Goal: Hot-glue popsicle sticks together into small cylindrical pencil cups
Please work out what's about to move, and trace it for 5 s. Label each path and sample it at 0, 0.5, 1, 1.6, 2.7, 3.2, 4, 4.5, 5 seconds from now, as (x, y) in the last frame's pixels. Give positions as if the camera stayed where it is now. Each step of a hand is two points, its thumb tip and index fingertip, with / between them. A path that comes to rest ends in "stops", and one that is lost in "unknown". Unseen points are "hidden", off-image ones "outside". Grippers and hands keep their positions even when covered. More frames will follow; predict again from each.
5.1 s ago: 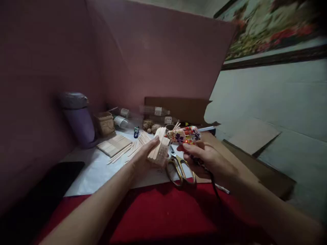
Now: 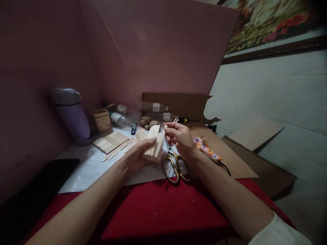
popsicle-stick cup: (154, 144) (154, 144) (156, 145) (155, 145) (157, 145) (157, 146) (157, 146) (156, 143) (146, 136)
single popsicle stick: (160, 143) (160, 144) (160, 145) (160, 145) (162, 146) (163, 146) (163, 146) (162, 143) (152, 137)
left hand: (157, 139)/(162, 141) (158, 140)/(163, 140) (159, 141)/(163, 140) (160, 144)/(163, 139) (165, 147)/(164, 138) (165, 147)/(164, 139) (166, 147)/(166, 139) (164, 145)/(161, 134) (151, 133)/(152, 132)
right hand: (164, 128)/(165, 126) (163, 129)/(164, 127) (163, 130)/(164, 127) (162, 130)/(163, 129) (160, 132)/(164, 129) (162, 132)/(164, 129) (163, 133)/(164, 130) (164, 127)/(162, 125) (160, 135)/(156, 136)

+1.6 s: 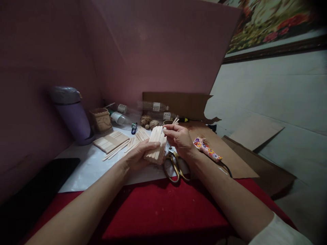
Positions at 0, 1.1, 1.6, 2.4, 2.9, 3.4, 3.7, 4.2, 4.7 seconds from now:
popsicle-stick cup: (156, 144) (157, 145) (157, 145) (158, 146) (156, 143) (146, 136) (143, 135) (143, 134) (147, 134)
single popsicle stick: (160, 145) (163, 146) (163, 146) (164, 146) (162, 142) (153, 137) (150, 136) (150, 135) (154, 135)
left hand: (161, 144)/(163, 138) (165, 146)/(165, 138) (166, 146)/(165, 139) (166, 146)/(167, 138) (165, 145)/(162, 134) (152, 133)/(153, 132) (149, 132)/(151, 131) (150, 132)/(151, 127) (155, 134)/(153, 127)
right hand: (163, 130)/(164, 128) (161, 131)/(164, 129) (163, 132)/(164, 129) (163, 132)/(164, 130) (165, 127)/(162, 124) (160, 134)/(157, 135) (155, 143)/(148, 140) (155, 144)/(148, 141) (160, 140)/(151, 135)

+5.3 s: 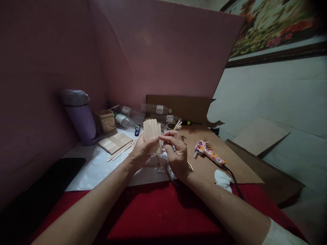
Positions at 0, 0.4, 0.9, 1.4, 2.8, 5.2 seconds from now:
right hand: (166, 142)/(157, 139) (166, 142)/(158, 140) (160, 144)/(156, 138) (157, 145)/(153, 134) (157, 145)/(155, 134) (157, 136)/(161, 144)

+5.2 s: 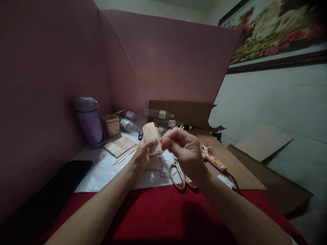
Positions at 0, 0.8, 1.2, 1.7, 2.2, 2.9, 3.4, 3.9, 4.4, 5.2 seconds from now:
popsicle-stick cup: hidden (152, 140) (152, 140) (152, 141) (153, 140) (145, 136) (135, 129) (129, 129) stops
bunch of popsicle sticks: hidden hidden hidden hidden hidden (153, 145) (153, 145) (144, 143) (144, 144) (154, 140)
right hand: (164, 141)/(166, 149) (164, 148)/(157, 141) (163, 147)/(157, 142) (161, 151)/(158, 143) (163, 149)/(158, 145) (169, 142)/(169, 146) (154, 165)/(155, 166) (143, 146)/(151, 143) (149, 143)/(150, 140) (157, 144)/(156, 143)

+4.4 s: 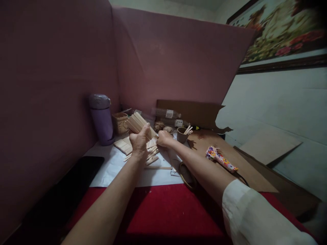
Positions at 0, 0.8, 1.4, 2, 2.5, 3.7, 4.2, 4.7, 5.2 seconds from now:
popsicle-stick cup: (142, 127) (142, 128) (154, 135) (157, 136) (165, 137) (171, 144) stops
floral hot glue gun: (218, 157) (218, 157) (218, 157) (217, 155) (225, 144) (201, 154) stops
bunch of popsicle sticks: (155, 142) (169, 138) (176, 166) stops
left hand: (149, 123)/(140, 123) (152, 124)/(145, 125) (163, 131)/(156, 131) (166, 132)/(160, 132) (166, 132)/(170, 132) (172, 136)/(182, 143) (173, 136)/(182, 141) stops
right hand: (158, 142)/(158, 138) (166, 143)/(165, 142) (175, 150)/(176, 155) (217, 163)/(218, 159) (224, 155)/(224, 149) (195, 165)/(207, 183) (194, 166)/(207, 182) stops

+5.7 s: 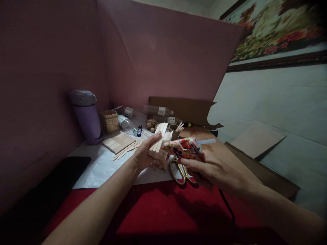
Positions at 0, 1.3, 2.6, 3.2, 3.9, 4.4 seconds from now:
floral hot glue gun: (184, 148) (187, 143) (188, 138) (189, 137) (191, 135) (193, 134)
right hand: (178, 160)/(194, 177) (180, 154)/(197, 172) (182, 149)/(196, 164) (181, 147)/(198, 162) (183, 145)/(199, 160) (185, 144)/(197, 162)

